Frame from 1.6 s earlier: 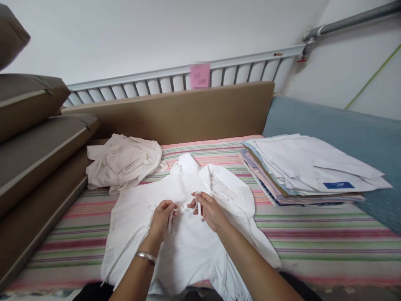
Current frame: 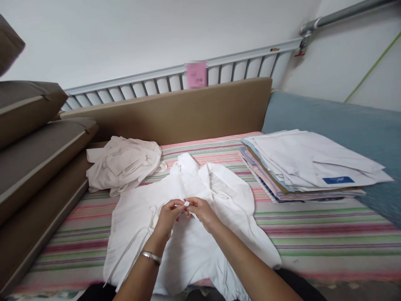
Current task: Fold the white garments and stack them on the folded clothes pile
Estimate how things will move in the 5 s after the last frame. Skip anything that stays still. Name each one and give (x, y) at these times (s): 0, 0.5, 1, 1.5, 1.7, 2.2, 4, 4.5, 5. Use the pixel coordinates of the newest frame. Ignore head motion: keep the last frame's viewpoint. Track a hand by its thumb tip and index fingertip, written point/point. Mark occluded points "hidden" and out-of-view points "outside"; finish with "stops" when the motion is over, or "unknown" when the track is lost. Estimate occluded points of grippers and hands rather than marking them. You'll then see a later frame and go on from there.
white wrap shirt with tie strings: (185, 229) (187, 230) (185, 228) (183, 223) (183, 223) (183, 228) (193, 216) (187, 229) (183, 229)
left hand: (186, 205)/(186, 205) (186, 204)/(178, 194) (183, 207)/(183, 204) (183, 201)/(184, 198) (185, 199)/(187, 196) (180, 197)/(178, 194) (187, 184)/(187, 184) (165, 219)/(164, 219) (159, 222)/(162, 223)
right hand: (186, 208)/(184, 202) (184, 202)/(185, 208) (190, 200)/(189, 202) (191, 203)/(188, 205) (189, 203)/(187, 203) (186, 212)/(176, 211) (176, 233)/(167, 238) (191, 221)/(184, 217) (193, 228)/(193, 231)

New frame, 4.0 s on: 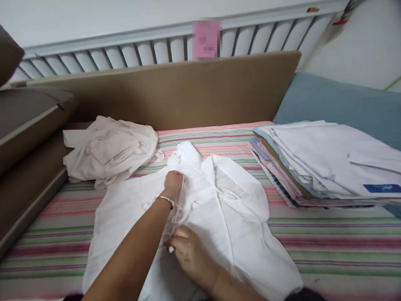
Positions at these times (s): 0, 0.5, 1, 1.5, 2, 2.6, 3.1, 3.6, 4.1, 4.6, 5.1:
white wrap shirt with tie strings: (193, 219) (186, 235) (182, 237) (181, 236) (174, 229) (172, 229) (173, 228) (171, 228) (169, 230) (172, 233) (178, 224)
left hand: (186, 179)/(186, 178) (160, 223)/(159, 222) (152, 227)/(156, 226) (176, 234)/(183, 216) (160, 217)/(165, 216) (151, 217)/(157, 218) (159, 205)/(167, 195) (157, 202)/(162, 199) (141, 198)/(145, 196) (145, 202)/(149, 196) (172, 198)/(176, 192)
right hand: (173, 243)/(162, 249) (191, 226)/(183, 221) (195, 237)/(194, 240) (178, 213)/(180, 216) (184, 212)/(185, 211) (184, 207)/(185, 208) (192, 222)/(188, 209) (179, 206)/(183, 205) (180, 207)/(183, 207) (195, 211)/(194, 205) (190, 183)/(184, 183)

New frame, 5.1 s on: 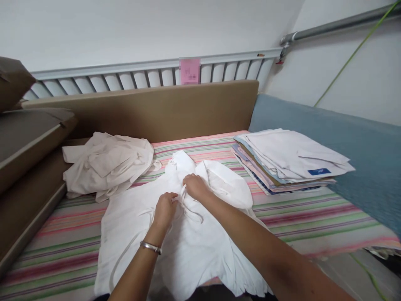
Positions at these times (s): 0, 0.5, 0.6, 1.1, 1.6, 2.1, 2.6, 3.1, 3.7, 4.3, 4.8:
white wrap shirt with tie strings: (182, 222) (182, 226) (183, 225) (186, 228) (186, 225) (185, 226) (184, 229) (182, 233) (187, 227) (185, 231) (185, 231)
left hand: (174, 199)/(177, 195) (172, 222)/(175, 225) (172, 224)/(175, 228) (174, 240)/(176, 246) (187, 197)/(181, 198) (184, 186)/(186, 183) (184, 185)/(184, 184) (184, 186)/(183, 184) (172, 203)/(173, 201) (186, 247)/(185, 225) (181, 262)/(183, 241)
right hand: (189, 185)/(183, 186) (181, 206)/(185, 208) (180, 207)/(184, 208) (181, 207)/(183, 208) (198, 223)/(198, 219) (186, 206)/(183, 205) (186, 204)/(189, 210) (185, 213)/(187, 217) (208, 210)/(208, 213) (181, 224)/(177, 209) (186, 230)/(180, 212)

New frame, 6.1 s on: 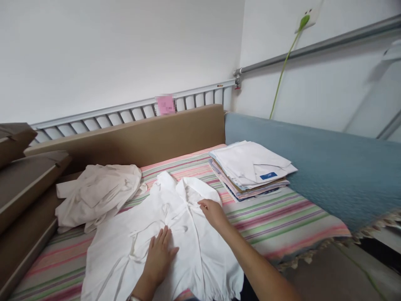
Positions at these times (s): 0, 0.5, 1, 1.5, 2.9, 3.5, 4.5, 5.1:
white wrap shirt with tie strings: (172, 232) (171, 237) (171, 241) (173, 242) (173, 245) (177, 243) (177, 245) (175, 247)
left hand: (173, 247)/(170, 231) (185, 209)/(186, 199) (185, 212)/(185, 201) (185, 212)/(185, 202) (187, 202)/(187, 209) (187, 212)/(187, 212) (185, 200)/(183, 207) (177, 205)/(176, 202)
right hand: (202, 205)/(197, 203) (200, 203)/(199, 204) (198, 196)/(198, 197) (205, 184)/(206, 186) (192, 210)/(192, 214) (199, 190)/(200, 193) (200, 213)/(200, 214) (197, 212)/(203, 218)

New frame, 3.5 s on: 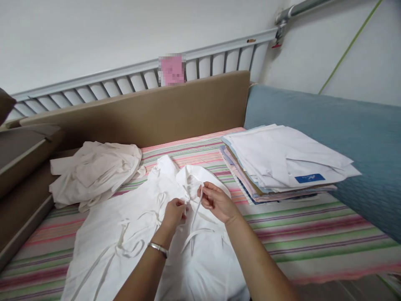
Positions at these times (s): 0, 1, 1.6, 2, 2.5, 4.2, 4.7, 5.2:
white wrap shirt with tie strings: (172, 237) (173, 237) (170, 237) (167, 240) (166, 239) (165, 237) (160, 244) (162, 235)
left hand: (186, 207)/(185, 207) (183, 194)/(181, 201) (174, 198)/(173, 194) (162, 217)/(166, 208) (164, 214)/(165, 218) (63, 276)/(66, 277) (73, 266)/(68, 271) (68, 268)/(69, 262)
right hand: (202, 189)/(202, 191) (201, 214)/(200, 216) (197, 212)/(203, 220) (188, 202)/(184, 197) (184, 211)/(181, 211) (184, 216)/(179, 211) (184, 214)/(180, 216) (193, 200)/(191, 196)

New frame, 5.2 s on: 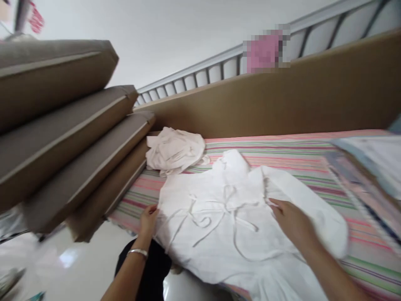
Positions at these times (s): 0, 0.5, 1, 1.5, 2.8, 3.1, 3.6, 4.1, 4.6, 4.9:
white wrap shirt with tie strings: (229, 222) (229, 224) (226, 227) (225, 225) (236, 223) (241, 226) (253, 233) (258, 231) (252, 226) (254, 226)
left hand: (158, 210)/(158, 206) (158, 212)/(157, 215) unknown
right hand: (272, 204)/(266, 199) (267, 208)/(261, 200) (272, 206)/(264, 201) (277, 208)/(272, 205) (285, 205)/(283, 210) (300, 221)/(306, 229) (310, 209)/(301, 212) (317, 200)/(299, 196) (285, 197)/(277, 191) (283, 198)/(277, 189)

